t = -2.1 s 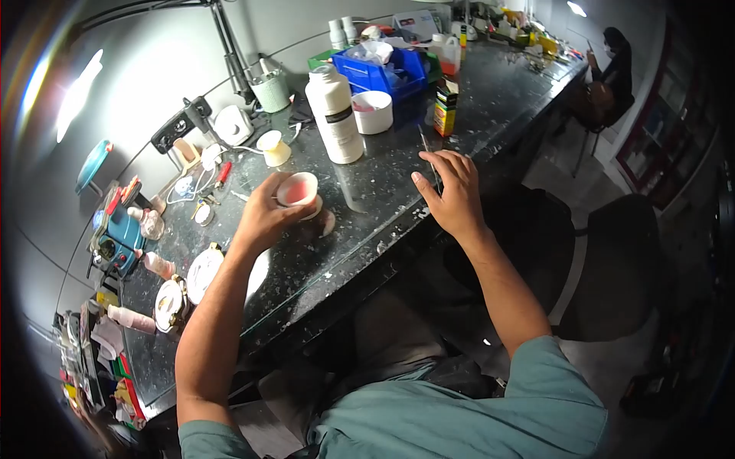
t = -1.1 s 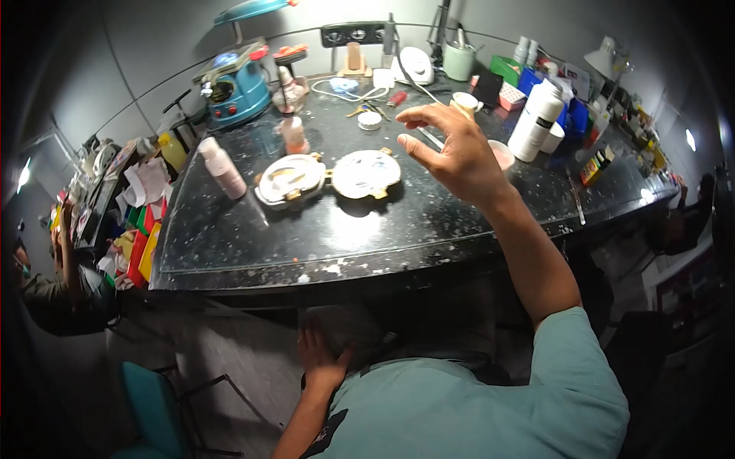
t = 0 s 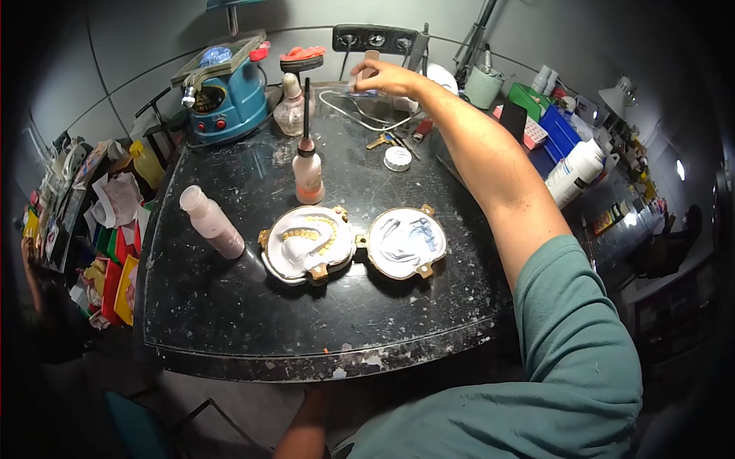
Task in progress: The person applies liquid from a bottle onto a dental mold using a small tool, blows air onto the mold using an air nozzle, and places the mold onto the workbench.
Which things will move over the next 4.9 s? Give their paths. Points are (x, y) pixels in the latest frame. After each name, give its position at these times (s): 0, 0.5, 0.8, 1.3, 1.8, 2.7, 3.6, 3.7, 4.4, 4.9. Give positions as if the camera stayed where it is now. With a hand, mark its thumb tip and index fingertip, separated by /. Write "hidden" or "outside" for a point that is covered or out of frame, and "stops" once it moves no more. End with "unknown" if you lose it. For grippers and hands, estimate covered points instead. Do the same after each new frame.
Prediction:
clear plastic sheet with blue ring: (365, 92) (419, 69) (585, 229) (619, 244) (561, 202) (540, 210) stops
small white bottle with orange neck: (308, 177) (308, 177) (308, 177) (308, 177) (308, 177) (308, 177) (308, 177) (308, 177) (335, 156) (347, 164)
black-handled brush: (307, 118) (307, 118) (307, 118) (307, 118) (307, 118) (307, 118) (307, 118) (307, 118) (352, 93) (443, 121)
left hand: (337, 354)/(329, 341) (384, 379)/(372, 367) (478, 410)/(495, 384) (581, 260)/(584, 245) (534, 196)/(540, 182) (505, 215)/(513, 194) outside outside (323, 195)/(273, 124) (367, 191)/(356, 159)
right hand: (354, 93)/(354, 78) (462, 52)/(448, 59) (636, 210)/(613, 189) (645, 258)/(643, 243) (579, 217)/(580, 204) (564, 217)/(562, 209) (429, 450)/(413, 446) (432, 416)/(418, 403) (320, 136)/(343, 110) (479, 106)/(453, 111)

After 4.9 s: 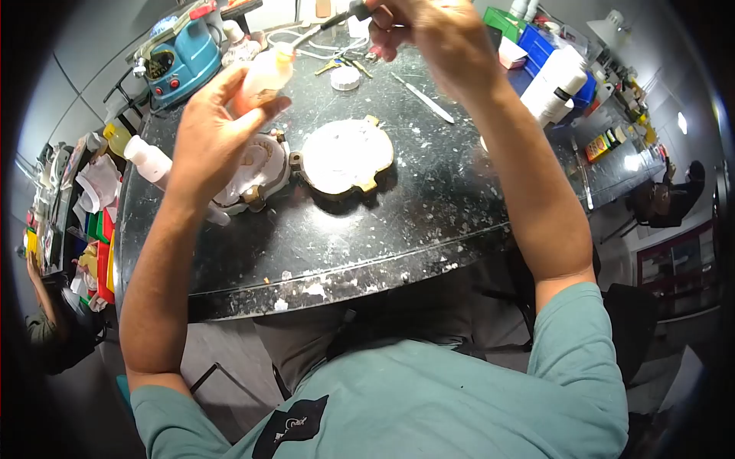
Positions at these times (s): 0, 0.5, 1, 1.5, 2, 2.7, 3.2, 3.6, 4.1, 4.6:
small white bottle with orange neck: (263, 80) (225, 84) stops
black-handled brush: (350, 14) (346, 73) (339, 81) (341, 81) (327, 83) (316, 89) (338, 86) (335, 92) (349, 90) (351, 94)
left hand: (282, 101)/(273, 74) (254, 100)/(239, 67) (255, 103)/(242, 71) stops
right hand: outside/(359, 1) (335, 78)/(345, 79) (340, 84)/(350, 88) (343, 88)/(350, 83) (338, 96)/(343, 86) (344, 93)/(339, 97) (342, 94)/(346, 91) (347, 99)/(345, 98) (357, 102)/(350, 93) (358, 109)/(354, 101)

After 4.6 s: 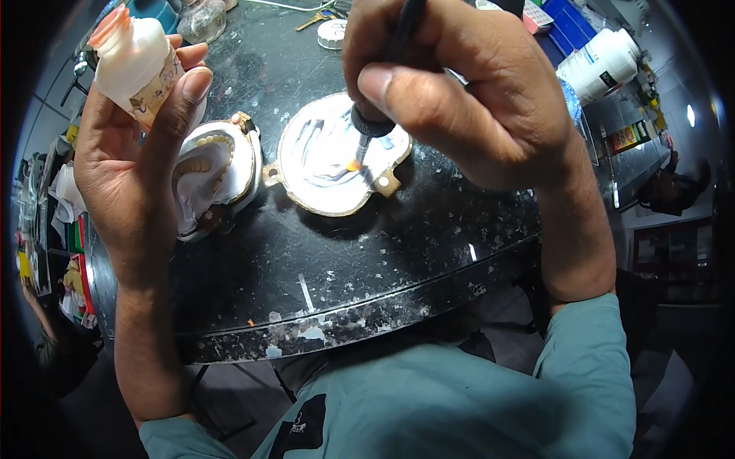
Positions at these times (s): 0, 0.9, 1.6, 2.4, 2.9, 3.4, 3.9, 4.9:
small white bottle with orange neck: (139, 68) (136, 68) (133, 69) (134, 69) (135, 70) (135, 68) (137, 69) (176, 69)
black-handled brush: (386, 80) (358, 91) (355, 51) (381, 47) (420, 47) (387, 55) (395, 61) (365, 78)
right hand: (371, 92)/(359, 73) (351, 100)/(339, 85) (359, 54)/(342, 47) (373, 57)/(360, 53) (431, 80)/(391, 72) (383, 42)/(374, 40) (376, 46)/(373, 50) (350, 71)/(344, 64)

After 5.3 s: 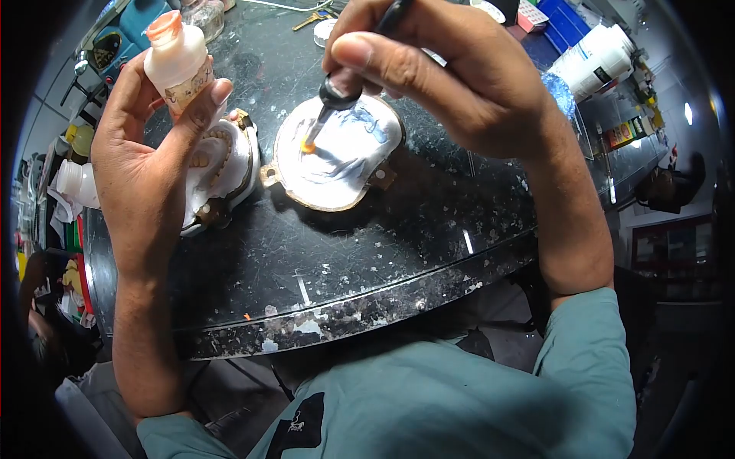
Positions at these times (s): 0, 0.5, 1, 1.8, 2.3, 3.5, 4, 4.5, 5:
black-handled brush: (361, 61) (387, 79) (398, 52) (401, 59) (385, 42) (379, 88) (373, 79) (399, 85) (420, 93)
left hand: (222, 89)/(193, 51) (208, 99)/(180, 40) (220, 95)/(193, 49) (220, 96)/(192, 48) (208, 100)/(182, 43) stops
right hand: (336, 67)/(342, 55) (394, 72)/(359, 80) (406, 53)/(380, 63) (409, 63)/(375, 52) (401, 54)/(360, 53) (394, 111)/(342, 112) (396, 80)/(341, 83) (429, 69)/(374, 92) (439, 99)/(415, 118)

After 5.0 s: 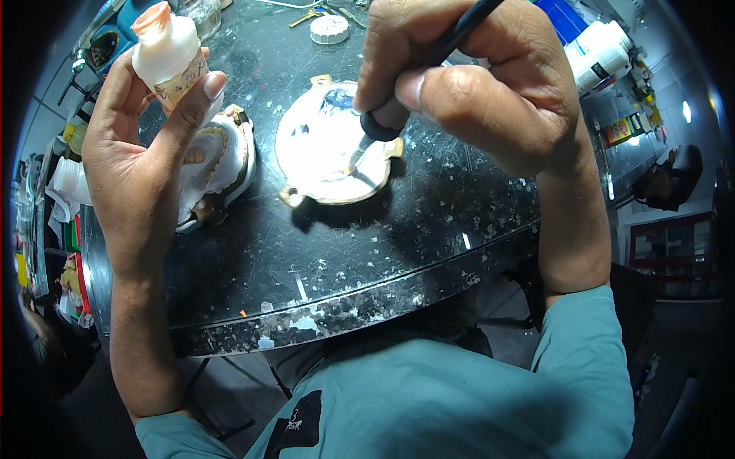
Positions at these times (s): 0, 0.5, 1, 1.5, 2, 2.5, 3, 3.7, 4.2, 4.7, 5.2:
black-handled brush: (413, 83) (393, 48) (399, 62) (411, 58) (410, 46) (404, 38) (396, 36) (395, 47) (395, 37) (398, 45) (400, 54)
right hand: (433, 88)/(409, 107) (418, 57)/(384, 64) (427, 63)/(378, 66) (439, 57)/(388, 75) (416, 65)/(402, 65) (393, 34)/(386, 42) (377, 29)/(393, 26) (373, 34)/(388, 44) (372, 36)/(382, 34) (376, 25)/(382, 34) (397, 15)/(371, 35)

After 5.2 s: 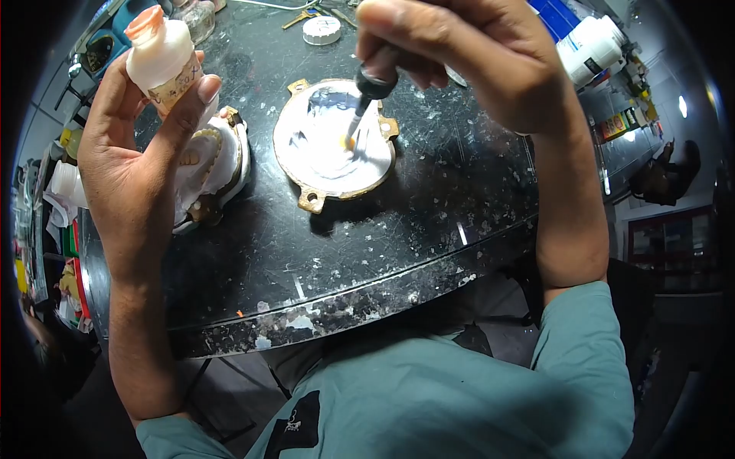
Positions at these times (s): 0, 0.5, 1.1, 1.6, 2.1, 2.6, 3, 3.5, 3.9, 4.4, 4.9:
black-handled brush: (388, 52) (401, 64) (405, 64) (409, 78) (398, 78) (359, 72) (364, 63) (363, 69) (374, 65) (370, 61) (383, 65)
right hand: (384, 14)/(360, 34) (395, 17)/(373, 45) (396, 24)/(382, 52) (406, 65)/(386, 95) (402, 40)/(377, 82) (372, 45)/(344, 68) (367, 37)/(344, 65) (362, 44)/(337, 74) (377, 39)/(345, 59) (388, 46)/(354, 67) (366, 68)/(352, 86)

